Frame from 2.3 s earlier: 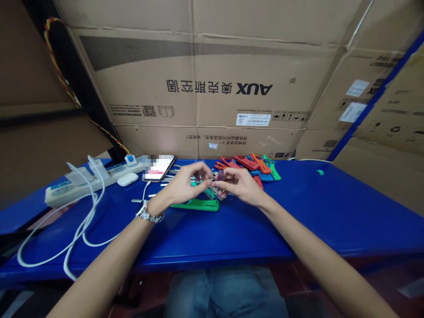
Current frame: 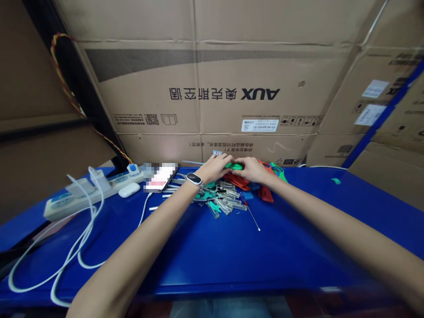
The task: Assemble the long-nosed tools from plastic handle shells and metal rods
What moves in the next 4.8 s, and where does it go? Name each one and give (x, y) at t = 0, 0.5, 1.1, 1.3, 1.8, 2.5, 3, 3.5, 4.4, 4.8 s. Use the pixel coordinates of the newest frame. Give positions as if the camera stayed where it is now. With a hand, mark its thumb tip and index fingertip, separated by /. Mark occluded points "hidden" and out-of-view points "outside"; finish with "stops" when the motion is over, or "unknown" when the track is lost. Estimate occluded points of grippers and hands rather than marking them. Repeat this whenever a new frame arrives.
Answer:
green long-nosed lighter: (232, 166) (214, 163) (211, 169) stops
red plastic handle shell: hidden hidden (231, 174) (231, 176) (235, 178) (211, 228) stops
left hand: (230, 169)/(233, 165) (210, 168)/(214, 164) (215, 171)/(216, 174) (220, 183)/(219, 186) (220, 187)/(222, 180) (200, 200)/(202, 200) (203, 186)/(202, 185) (203, 177)/(205, 176) (202, 177)/(205, 176) (203, 174)/(206, 172)
right hand: (233, 171)/(231, 164) (218, 168)/(217, 162) (228, 177)/(234, 176) (233, 181)/(237, 179) (238, 184)/(238, 179) (221, 205)/(224, 205) (217, 199)/(220, 197) (217, 198)/(220, 195) (217, 190)/(218, 182) (215, 187)/(219, 187)

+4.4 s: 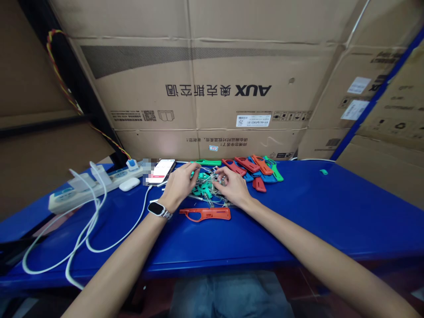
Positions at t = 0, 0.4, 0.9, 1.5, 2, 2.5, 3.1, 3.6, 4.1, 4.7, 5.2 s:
clear fuel tank with thin tube: (222, 180) (222, 181) (223, 171) (231, 175) (234, 175) (219, 185) (221, 199) (216, 205) (217, 203) (214, 207) (212, 208)
metal rod nozzle: hidden hidden hidden hidden hidden (181, 178) (178, 188) hidden hidden (143, 228) (143, 229)
left hand: (199, 169)/(201, 169) (200, 167)/(202, 165) (201, 172)/(203, 171) (208, 180)/(209, 173) (209, 173)/(214, 167) (196, 171)/(197, 167) (194, 187)/(189, 195) (203, 211)/(201, 213) (206, 211)/(205, 210) (202, 216)/(204, 219) (202, 218)/(203, 223)
right hand: (214, 182)/(214, 175) (212, 179)/(216, 179) (216, 161)/(217, 164) (225, 162)/(228, 165) (229, 163)/(229, 168) (208, 185)/(207, 187) (210, 205)/(216, 206) (210, 210)/(219, 215) (210, 207)/(216, 213) (210, 208)/(208, 209) (213, 209)/(208, 211)

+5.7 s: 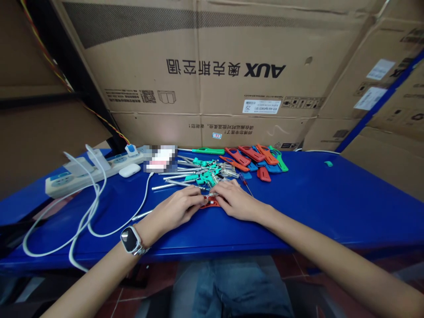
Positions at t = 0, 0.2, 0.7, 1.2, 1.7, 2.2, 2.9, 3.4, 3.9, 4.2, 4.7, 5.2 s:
clear fuel tank with thin tube: (215, 195) (215, 195) (214, 197) (218, 193) (223, 200) (223, 200) (224, 201) (222, 201) (227, 197) (226, 198) hidden hidden
metal rod nozzle: (144, 215) (143, 215) (144, 216) (146, 215) (146, 216) hidden hidden hidden (191, 201) (189, 201) stops
left hand: (204, 203)/(206, 209) (203, 204)/(207, 208) (206, 204)/(211, 209) (202, 213)/(212, 213) (207, 214)/(213, 212) (210, 197)/(217, 198) (211, 200)/(215, 203) (212, 209)/(214, 203) (204, 205)/(205, 196) (199, 202)/(202, 201) (194, 202)/(196, 203) (194, 199)/(196, 200)
right hand: (216, 197)/(211, 198) (216, 197)/(212, 199) (216, 197)/(211, 199) (218, 193)/(213, 193) (221, 202)/(218, 200) (220, 202)/(217, 201) (221, 203)/(219, 202) (223, 203)/(217, 203) (229, 199)/(222, 198) (225, 196)/(217, 191) (203, 199)/(199, 201) (205, 199)/(199, 203)

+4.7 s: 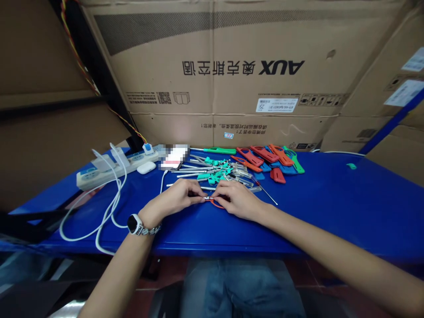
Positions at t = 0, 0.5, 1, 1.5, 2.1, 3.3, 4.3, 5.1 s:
red plastic handle shell: (221, 202) (221, 202) (221, 202) (222, 202) (232, 201) stops
metal rod nozzle: (199, 198) (198, 197) (200, 199) (201, 197) (209, 199) hidden (199, 196) (199, 196)
teal plastic trigger: hidden hidden hidden hidden hidden hidden (215, 179) (226, 181)
left hand: (207, 200)/(209, 201) (207, 197)/(209, 199) (207, 198)/(208, 201) (213, 200)/(212, 197) (220, 200)/(223, 202) (219, 194)/(220, 195) (210, 179)/(213, 177) (223, 181)/(227, 181)
right hand: (216, 198)/(211, 200) (217, 198)/(212, 202) (218, 199)/(213, 202) (217, 199)/(212, 202) (234, 197)/(232, 197) (234, 186)/(233, 190) (221, 179)/(220, 177) (226, 180)/(227, 187)

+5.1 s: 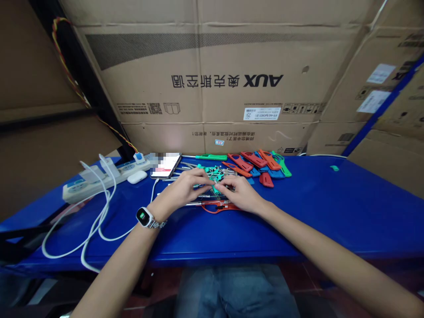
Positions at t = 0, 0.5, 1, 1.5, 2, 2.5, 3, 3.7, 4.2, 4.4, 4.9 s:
teal plastic trigger: (215, 188) (209, 205) (211, 207) (215, 205) (217, 205) (219, 204) stops
left hand: (212, 188)/(216, 188) (207, 201)/(209, 204) (205, 205)/(210, 208) (210, 202)/(214, 206) (212, 204)/(214, 206) (212, 210)/(211, 209) stops
right hand: (215, 187)/(217, 193) (222, 207)/(223, 211) (222, 207)/(223, 210) (223, 206)/(223, 209) (219, 210)/(225, 205) (217, 206)/(216, 204) (218, 204)/(220, 206) (218, 204)/(218, 205) stops

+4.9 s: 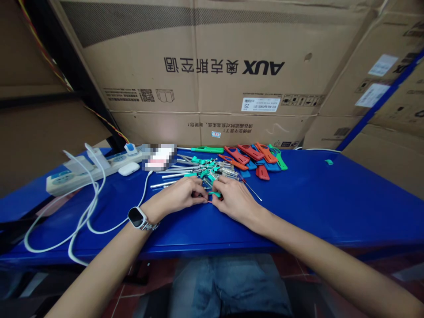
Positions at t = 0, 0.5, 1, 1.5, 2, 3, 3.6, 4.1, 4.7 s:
left hand: (206, 200)/(207, 203) (205, 195)/(205, 196) (206, 193)/(205, 196) (212, 192)/(206, 196) (210, 191)/(205, 196) (209, 191)/(206, 197) (202, 198)/(203, 203) (210, 202)/(210, 198) (209, 198)/(212, 198)
right hand: (215, 196)/(213, 195) (216, 195)/(216, 195) (216, 194)/(217, 194) (219, 195)/(216, 193) (218, 195)/(218, 196) (218, 195)/(216, 195) (220, 195)/(219, 196) (223, 197)/(218, 195) (218, 196)/(223, 197)

